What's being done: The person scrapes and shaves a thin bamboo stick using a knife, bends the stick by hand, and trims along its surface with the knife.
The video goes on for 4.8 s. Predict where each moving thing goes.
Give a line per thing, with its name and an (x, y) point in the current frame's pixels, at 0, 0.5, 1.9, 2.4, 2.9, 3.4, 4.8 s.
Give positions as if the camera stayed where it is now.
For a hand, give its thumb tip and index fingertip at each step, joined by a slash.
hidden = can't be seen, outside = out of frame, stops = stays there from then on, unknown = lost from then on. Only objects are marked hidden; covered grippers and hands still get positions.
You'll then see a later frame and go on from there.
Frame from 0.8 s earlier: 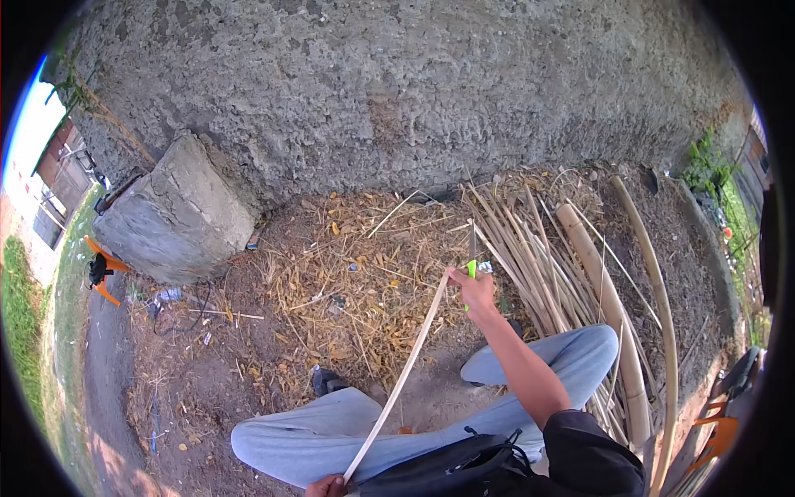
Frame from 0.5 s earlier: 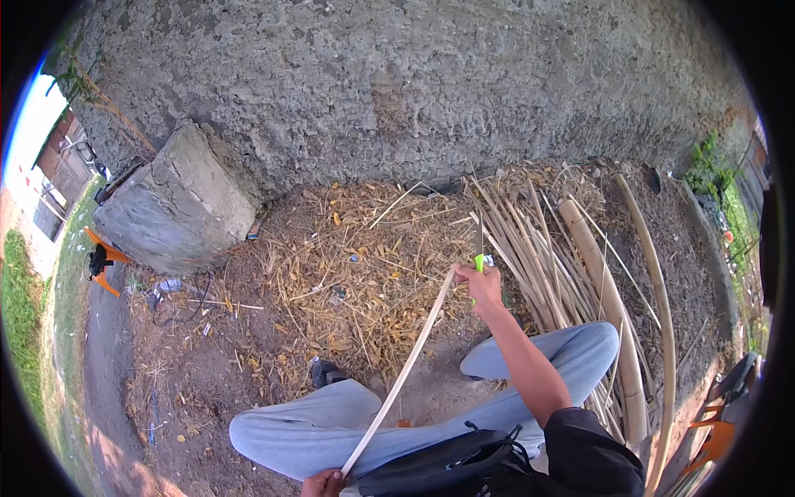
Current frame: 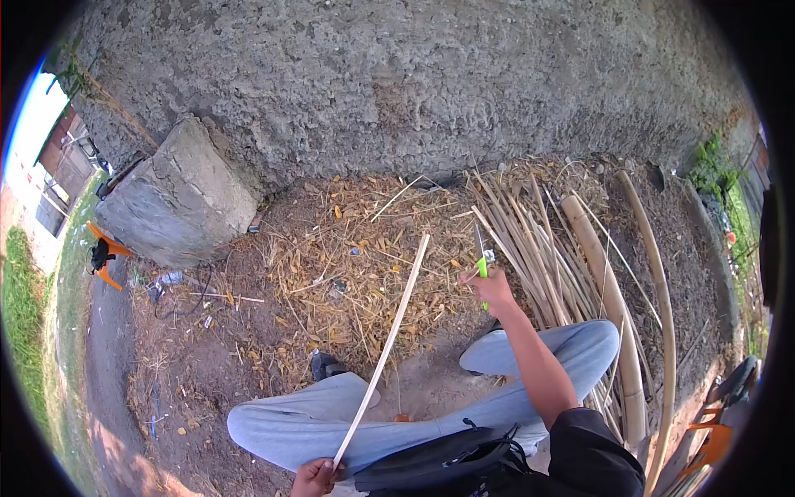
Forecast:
thin bamboo stick: (386, 352) (389, 297) (425, 265) (429, 266) (444, 287) (455, 292) (426, 361)
green-handled knife: (482, 265) (447, 318) (408, 368) (408, 369) (437, 327) (455, 306) (486, 265)
left hand: (328, 460)/(339, 469) (360, 421)/(365, 415) (398, 373)/(401, 387) (400, 375)/(403, 390) (407, 394)/(412, 386) (406, 410)/(409, 401) (353, 470)/(356, 464)
right hand: (465, 275)/(465, 276) (434, 321)/(437, 320) (413, 374)/(410, 359) (413, 376)/(410, 361) (436, 338)/(437, 322) (454, 314)/(456, 301) (483, 266)/(484, 258)

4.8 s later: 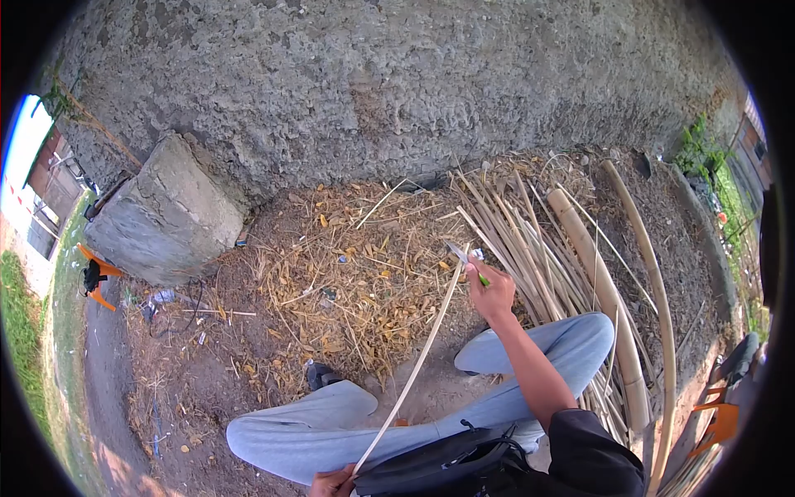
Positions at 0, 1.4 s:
thin bamboo stick: (419, 365) (378, 306)
green-handled knife: (472, 266) (438, 322)
left hand: (354, 478)/(356, 472) (361, 415)/(369, 408)
right hand: (469, 267)/(469, 259) (436, 320)/(430, 319)

